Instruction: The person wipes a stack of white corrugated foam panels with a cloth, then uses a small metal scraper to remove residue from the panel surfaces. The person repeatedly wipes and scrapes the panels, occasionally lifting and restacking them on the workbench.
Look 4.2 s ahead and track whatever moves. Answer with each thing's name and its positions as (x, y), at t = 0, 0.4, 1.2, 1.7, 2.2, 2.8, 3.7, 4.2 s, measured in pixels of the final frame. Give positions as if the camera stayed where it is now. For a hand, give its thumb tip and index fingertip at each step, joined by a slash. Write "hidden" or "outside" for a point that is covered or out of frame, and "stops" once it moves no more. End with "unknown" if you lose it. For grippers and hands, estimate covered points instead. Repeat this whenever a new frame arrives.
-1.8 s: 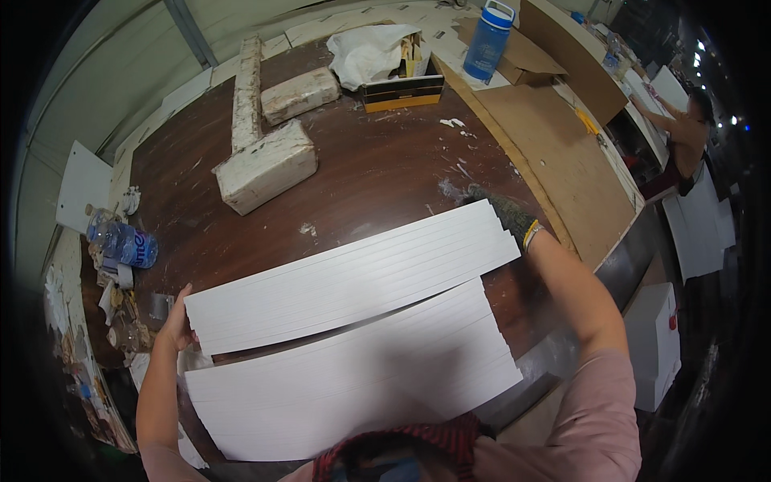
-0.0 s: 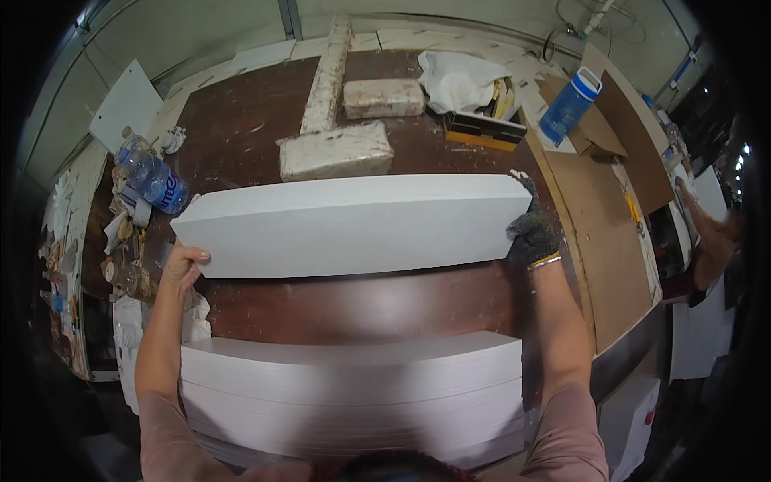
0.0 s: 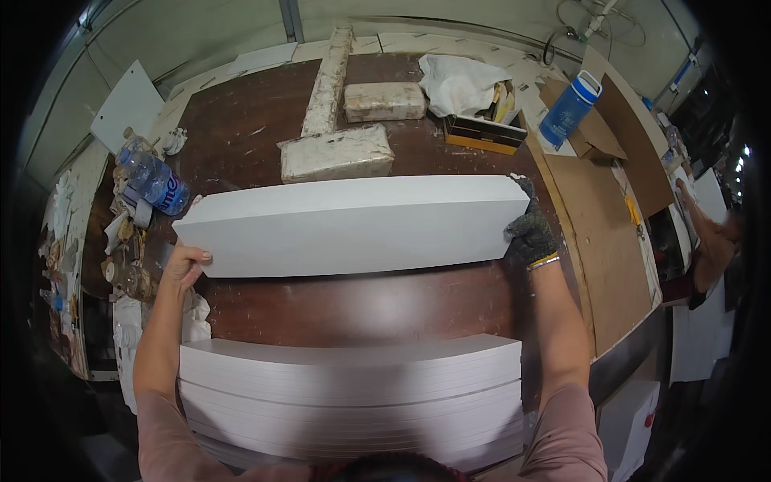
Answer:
bunch of white panels: (355, 223) (354, 224) (324, 219) stops
bunch of white panels: (352, 371) (352, 371) (350, 372) (351, 374) (347, 377) (341, 376) (355, 359) (348, 294)
left hand: (203, 259)/(205, 212) (216, 260)/(205, 206) (203, 332)/(199, 335) (199, 338)/(209, 359) (211, 318)/(225, 338) (217, 323)/(228, 351) (218, 305)/(233, 329) (195, 320)/(200, 282)
right hand: (510, 230)/(510, 178) (492, 240)/(500, 194) (482, 339)/(489, 338) (501, 328)/(486, 344) unknown

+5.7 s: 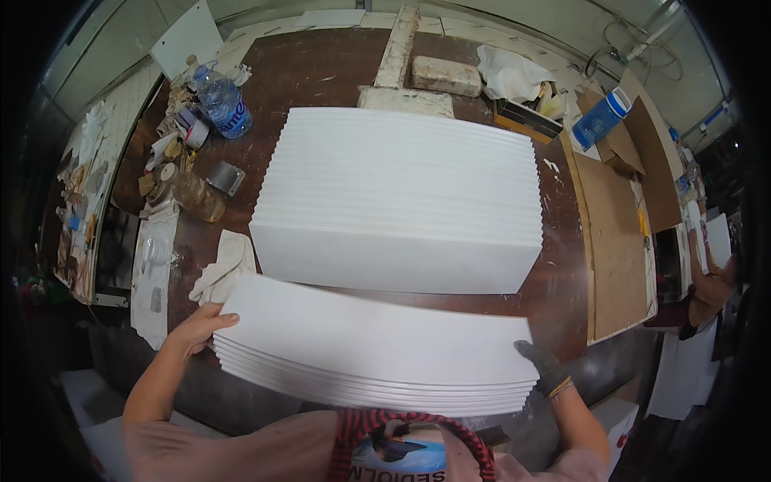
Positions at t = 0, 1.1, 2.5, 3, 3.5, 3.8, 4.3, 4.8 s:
bunch of white panels: (376, 346) (391, 302) (391, 289) stops
white wiping cloth: (224, 270) (224, 270) (305, 297) (202, 285) (205, 287) (212, 274) stops
gray metal scraper block: (225, 178) (225, 178) (225, 178) (225, 178) (225, 178) (225, 171) (269, 140) (304, 105)
left hand: (238, 318)/(243, 315) (245, 272)/(243, 242) (366, 294)/(385, 274) (261, 256)/(253, 253) (257, 265)/(255, 254) (240, 189)/(244, 175) (277, 160)/(272, 138) (306, 118)/(306, 93)
right hand: (517, 353)/(514, 337) (535, 292)/(541, 272) (511, 268)/(518, 244) (514, 267)/(521, 245) (517, 272)/(523, 250) (517, 274)/(523, 254) (478, 284)/(490, 259) (437, 284)/(448, 262)

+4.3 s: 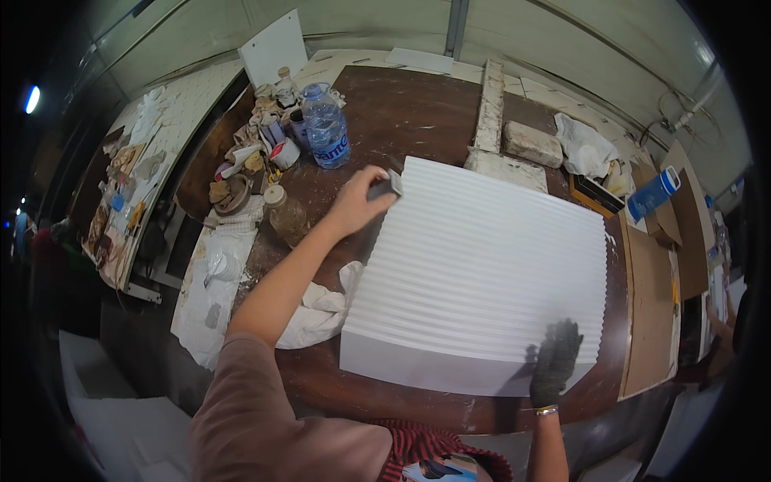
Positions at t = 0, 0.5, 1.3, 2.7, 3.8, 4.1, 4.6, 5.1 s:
gray metal scraper block: (385, 186) (416, 154) (327, 352) (596, 221) (349, 210) (332, 223) stops
small whitish rectangular block: (213, 316) (213, 316) (213, 316) (213, 316) (213, 316) (213, 316) (229, 305) (255, 311)
left hand: (389, 207)/(385, 183) (414, 167)/(417, 142) (315, 373)/(333, 341) (590, 239)/(603, 225) (361, 198)/(350, 180) (261, 285)/(255, 274) (225, 319)/(228, 314) (220, 297)/(220, 300)
right hand: (548, 343)/(560, 322) (523, 342)/(533, 323) (522, 339)/(532, 320) (467, 359)/(482, 334) (486, 358)/(496, 334) (496, 351)/(505, 331) (341, 358)/(337, 345) (262, 323)/(259, 311)

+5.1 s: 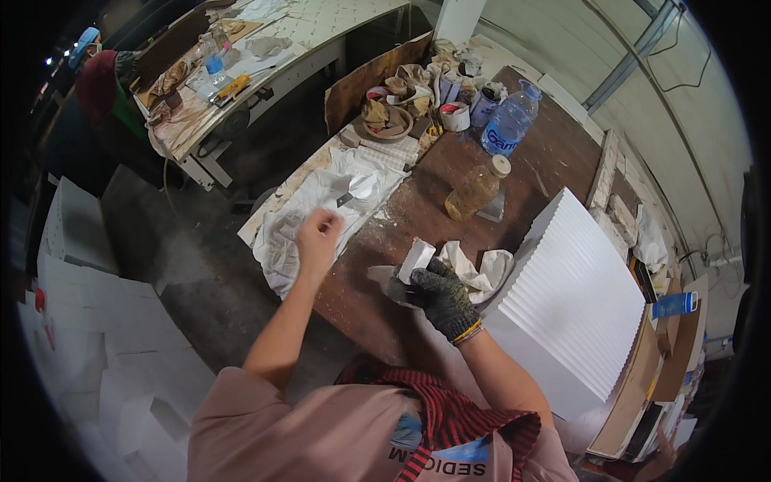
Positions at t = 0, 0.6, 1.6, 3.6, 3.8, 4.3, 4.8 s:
white wiping cloth: (464, 272) (464, 272) (464, 272) (464, 272) (464, 272) (447, 271) (392, 335)
small whitish rectangular block: (416, 260) (400, 215) (382, 199) (390, 206) (435, 223) (559, 313) (531, 305)
left hand: (346, 223)/(341, 226) (347, 187)/(341, 188) (344, 211)/(341, 215) (346, 203)/(344, 206) (354, 212)/(339, 198) (442, 275)/(442, 263) (447, 342)/(439, 322)
right hand: (416, 275)/(406, 259) (399, 229)/(396, 223) (398, 206)/(389, 204) (409, 212)/(396, 212) (462, 233)/(449, 235) (567, 328)/(556, 322) (518, 314)/(528, 313)

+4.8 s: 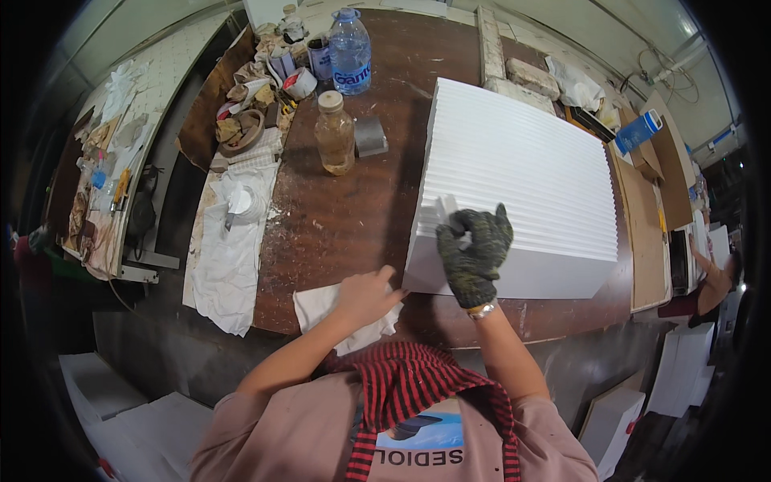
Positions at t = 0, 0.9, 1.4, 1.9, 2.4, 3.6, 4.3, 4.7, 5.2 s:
small whitish rectangular block: (449, 213) (482, 219) (438, 218) (468, 215) (536, 210) (526, 190) (490, 175) (622, 197) (601, 192)
left hand: (404, 293)/(387, 278) (397, 292)/(390, 289) (395, 292)/(390, 287) (393, 290)/(389, 286) (383, 283)/(379, 282) (361, 281)/(358, 282) (357, 284)/(354, 283) stops
right hand: (449, 229)/(457, 222) (475, 230)/(480, 223) (446, 237)/(448, 229) (475, 225)/(479, 221) (536, 222)/(544, 209) (532, 197)/(528, 199) (497, 186)/(494, 182) (622, 196)/(623, 196) (604, 202)/(607, 197)

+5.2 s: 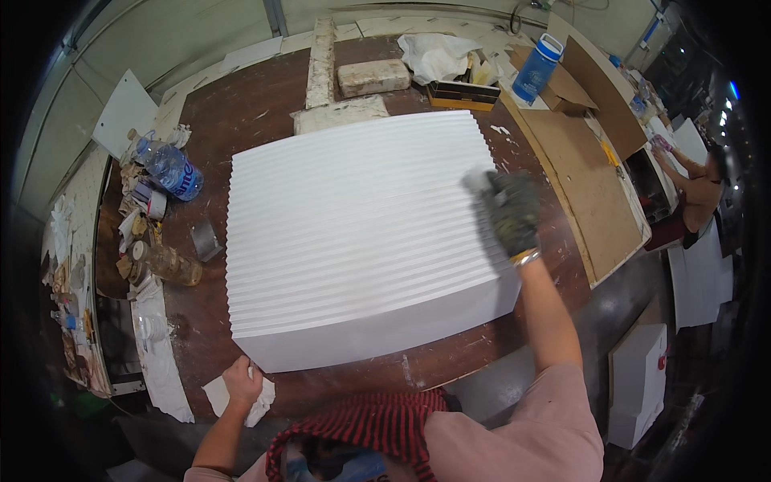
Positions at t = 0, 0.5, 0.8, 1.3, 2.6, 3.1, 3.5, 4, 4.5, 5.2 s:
small whitish rectangular block: (478, 181) (415, 252) (530, 214) (381, 280) (272, 223) (237, 211) (222, 223) (239, 180) (249, 143) (293, 133)
left hand: (254, 367)/(249, 366) (253, 367)/(248, 365) (253, 366)/(249, 365) (252, 364)/(248, 363) (267, 364)/(262, 366) (270, 365)/(265, 367) (271, 367)/(267, 369) (272, 368)/(267, 372) stops
right hand: (487, 192)/(490, 184) (430, 271)/(429, 256) (530, 228)/(536, 221) (398, 293)/(397, 279) (286, 236)/(279, 226) (249, 223)/(245, 212) (235, 232)/(226, 217) (251, 186)/(242, 178) (252, 151)/(253, 142) (298, 140)/(302, 139)

